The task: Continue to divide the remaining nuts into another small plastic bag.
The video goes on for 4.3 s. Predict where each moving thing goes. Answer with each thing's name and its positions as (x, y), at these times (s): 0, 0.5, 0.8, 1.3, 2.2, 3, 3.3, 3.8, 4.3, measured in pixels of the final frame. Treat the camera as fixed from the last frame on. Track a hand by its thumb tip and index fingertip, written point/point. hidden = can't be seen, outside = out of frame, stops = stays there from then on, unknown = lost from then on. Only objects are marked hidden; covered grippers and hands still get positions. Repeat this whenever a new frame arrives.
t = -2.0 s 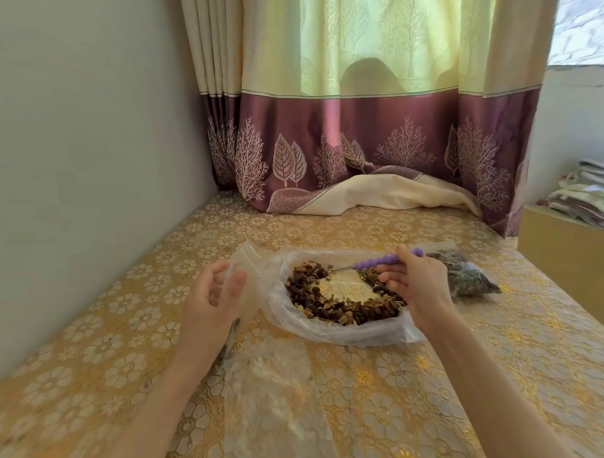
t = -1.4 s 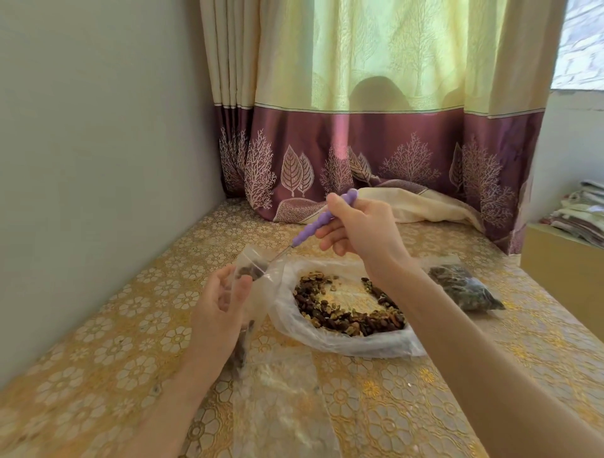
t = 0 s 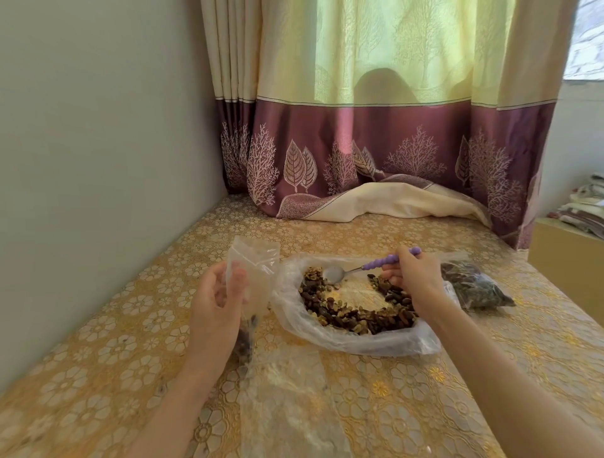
metal spoon with purple handle: (371, 265) (365, 270) (375, 259) (322, 225) (396, 253) (411, 284) (395, 289) (396, 255) (320, 221)
small clear zip bag with nuts: (248, 298) (249, 299) (256, 303) (255, 306) (259, 305) (267, 306) stops
left hand: (239, 266)/(244, 265) (240, 267)/(246, 264) (251, 277)/(250, 263) (259, 274)/(248, 260) (258, 280)/(252, 259) (262, 281)/(253, 260) (263, 282)/(256, 263) stops
right hand: (398, 252)/(381, 265) (391, 264)/(378, 267) (406, 252)/(390, 258) (355, 194)/(346, 212) (428, 221)/(415, 239) (430, 254)/(425, 272) (417, 260)/(409, 278) (429, 231)/(420, 244) (346, 178)/(337, 204)

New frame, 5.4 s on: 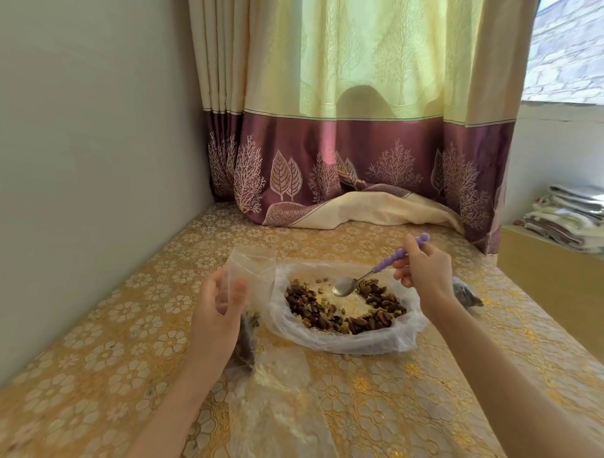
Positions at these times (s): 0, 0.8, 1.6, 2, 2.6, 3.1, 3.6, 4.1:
metal spoon with purple handle: (380, 266) (363, 291) (332, 232) (287, 238) (357, 261) (357, 274) (348, 287) (356, 275)
left hand: (244, 284)/(240, 265) (243, 279)/(237, 266) (250, 283)/(246, 269) (245, 277)/(240, 265) (239, 275)/(235, 265) (241, 277)/(241, 267) (246, 276)/(244, 270) (257, 286)/(245, 271)
right hand: (409, 236)/(398, 256) (389, 263)/(381, 280) (368, 205)/(357, 222) (312, 200)/(304, 227) (387, 240)/(367, 257) (385, 261)/(368, 274) (370, 267)/(362, 280) (386, 260)/(375, 270)

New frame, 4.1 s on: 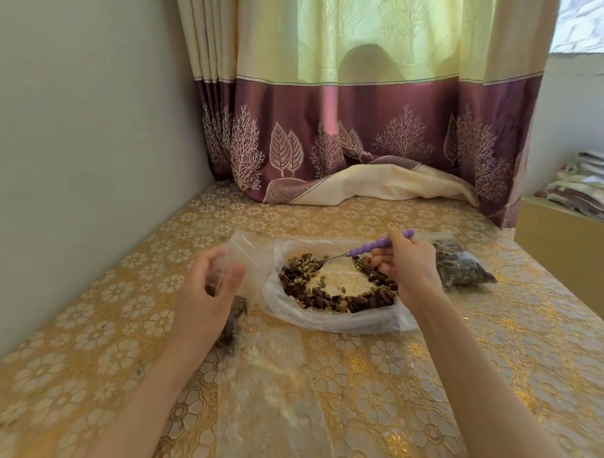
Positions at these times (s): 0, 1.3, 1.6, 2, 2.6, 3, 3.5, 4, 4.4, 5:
metal spoon with purple handle: (356, 251) (358, 237) (355, 250) (339, 263) (348, 247) (319, 218) (309, 214) (373, 247) (375, 257) (360, 267)
left hand: (242, 263)/(234, 249) (222, 254)/(223, 242) (221, 253)/(224, 245) (223, 253)/(223, 243) (237, 259)/(231, 245) (244, 262)/(237, 249) (239, 257)/(238, 245) (223, 253)/(220, 240) stops
right hand: (390, 235)/(377, 245) (389, 217)/(373, 231) (381, 235)/(359, 251) (365, 247)/(353, 257) (381, 236)/(369, 243) (358, 189)/(341, 208) (351, 191)/(334, 203) (396, 207)/(382, 230) (402, 220)/(387, 241) (386, 238)/(377, 255)

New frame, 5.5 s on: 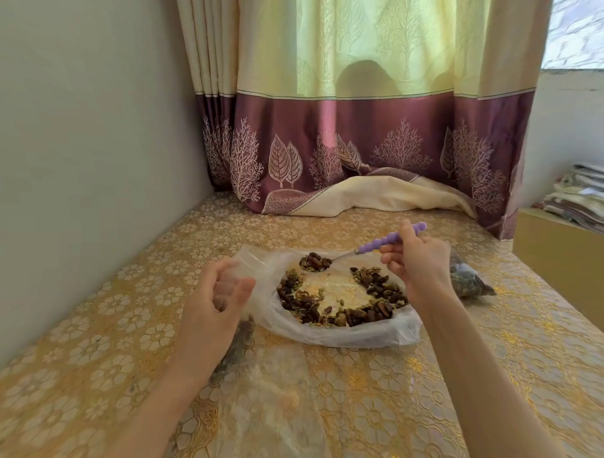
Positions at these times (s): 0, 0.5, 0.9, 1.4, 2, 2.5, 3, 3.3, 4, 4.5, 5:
metal spoon with purple handle: (363, 249) (296, 243) (320, 223) (370, 260) (336, 280) (351, 273) (348, 232) (304, 219) (338, 225) (406, 296) (425, 297)
left hand: (253, 281)/(246, 262) (256, 278)/(243, 260) (242, 275)/(225, 251) (241, 272)/(226, 252) (237, 273)/(226, 253) (241, 270)/(232, 254) (241, 274)/(230, 255) (241, 274)/(229, 253) (269, 298)/(249, 285) (267, 299)/(255, 284) (270, 302)/(260, 283)
right hand: (402, 222)/(386, 240) (330, 203)/(317, 231) (366, 192)/(345, 215) (402, 232)/(386, 250) (361, 248)/(351, 268) (383, 247)/(370, 263) (387, 204)/(371, 222) (336, 173)/(324, 202) (382, 187)/(361, 217) (440, 278)/(419, 294) (460, 282)/(432, 296)

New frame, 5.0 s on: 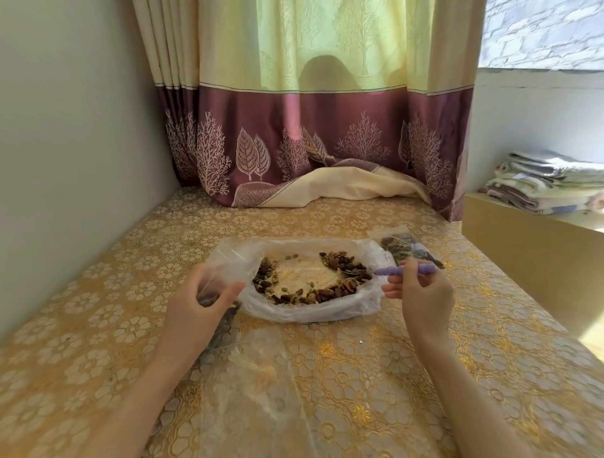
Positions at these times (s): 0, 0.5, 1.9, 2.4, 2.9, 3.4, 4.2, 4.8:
metal spoon with purple handle: (383, 272) (384, 271) (289, 236) (297, 233) (368, 240) (359, 246) (341, 227) (238, 192)
left hand: (243, 285)/(233, 269) (246, 284)/(233, 267) (241, 281)/(229, 270) (237, 279)/(224, 269) (239, 280)/(225, 262) (240, 281)/(230, 268) (242, 282)/(229, 266) (235, 273)/(222, 257)
right hand: (412, 257)/(389, 271) (416, 260)/(393, 272) (321, 211)/(304, 231) (333, 220)/(317, 226) (398, 214)/(379, 230) (370, 207)/(365, 227) (360, 198)/(352, 213) (238, 134)/(239, 167)

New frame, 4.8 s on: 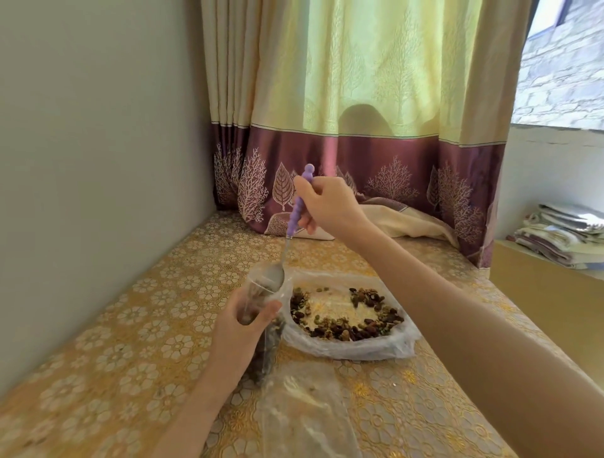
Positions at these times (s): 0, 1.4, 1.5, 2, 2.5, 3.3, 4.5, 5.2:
metal spoon with purple handle: (291, 229) (389, 291) (389, 293) (397, 298) (373, 251) (313, 234) (374, 304) (373, 267)
left hand: (282, 304)/(268, 286) (269, 291)/(255, 270) (270, 292)/(255, 270) (283, 314)/(261, 286) (290, 331)/(266, 287) (291, 342)/(266, 289) (290, 341)/(268, 310) (291, 340)/(269, 312)
right hand: (296, 179)/(295, 208) (406, 256)/(398, 274) (405, 258)/(399, 276) (417, 279)/(409, 291) (400, 233)/(391, 243) (326, 186)/(322, 213) (397, 271)/(389, 291) (403, 247)/(394, 258)

